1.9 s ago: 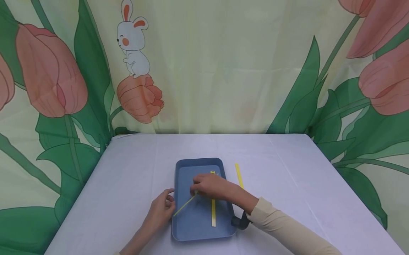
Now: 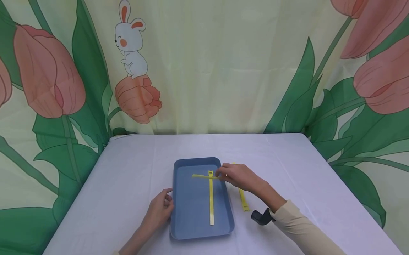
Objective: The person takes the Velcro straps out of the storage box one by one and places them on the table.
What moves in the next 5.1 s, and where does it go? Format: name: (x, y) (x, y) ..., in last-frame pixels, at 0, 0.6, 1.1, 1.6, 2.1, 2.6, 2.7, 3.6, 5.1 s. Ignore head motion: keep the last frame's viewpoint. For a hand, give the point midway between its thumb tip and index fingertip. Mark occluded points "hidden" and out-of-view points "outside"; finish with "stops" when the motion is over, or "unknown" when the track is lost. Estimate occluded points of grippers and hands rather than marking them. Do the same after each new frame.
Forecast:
yellow Velcro strap: (219, 178) (228, 171) (242, 168) (253, 183) (253, 184) (252, 185) (252, 185) (250, 184) (246, 191)
right hand: (221, 180) (230, 173) (240, 170) (254, 181) (256, 184) (256, 185) (256, 185) (256, 183) (243, 170)

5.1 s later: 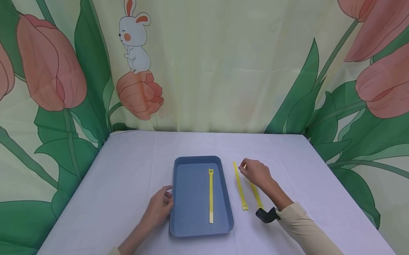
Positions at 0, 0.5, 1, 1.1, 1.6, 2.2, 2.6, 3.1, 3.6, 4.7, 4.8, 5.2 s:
right hand: (243, 170) (238, 168) (231, 168) (231, 168) (227, 168) (223, 168) (219, 165) (214, 159) (209, 162) (205, 175) (205, 175) (210, 186)

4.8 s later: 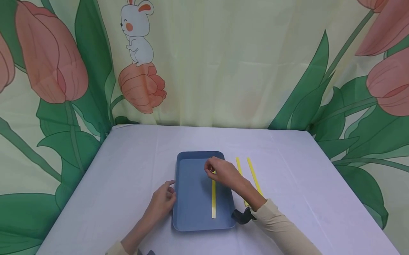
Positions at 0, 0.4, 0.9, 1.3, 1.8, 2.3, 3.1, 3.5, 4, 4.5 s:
yellow Velcro strap: (213, 191) (213, 191) (213, 191) (207, 187) (204, 185) (203, 185) (202, 186) (201, 186) (204, 183) (209, 177)
right hand: (208, 172) (213, 183) (214, 187) (209, 187) (206, 185) (206, 185) (203, 187) (201, 187) (204, 184) (210, 179)

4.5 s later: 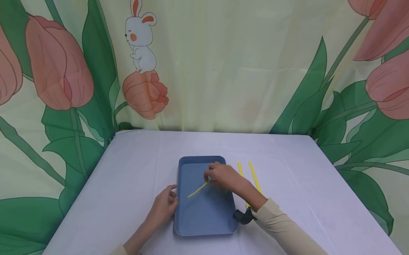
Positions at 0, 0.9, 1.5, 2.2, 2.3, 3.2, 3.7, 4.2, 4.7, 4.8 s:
yellow Velcro strap: (210, 181) (227, 171) (238, 170) (252, 168) (254, 168) (264, 172) (269, 175) (269, 183) stops
right hand: (211, 183) (229, 175) (239, 173) (256, 170) (258, 171) (265, 172) (268, 173) (270, 180) stops

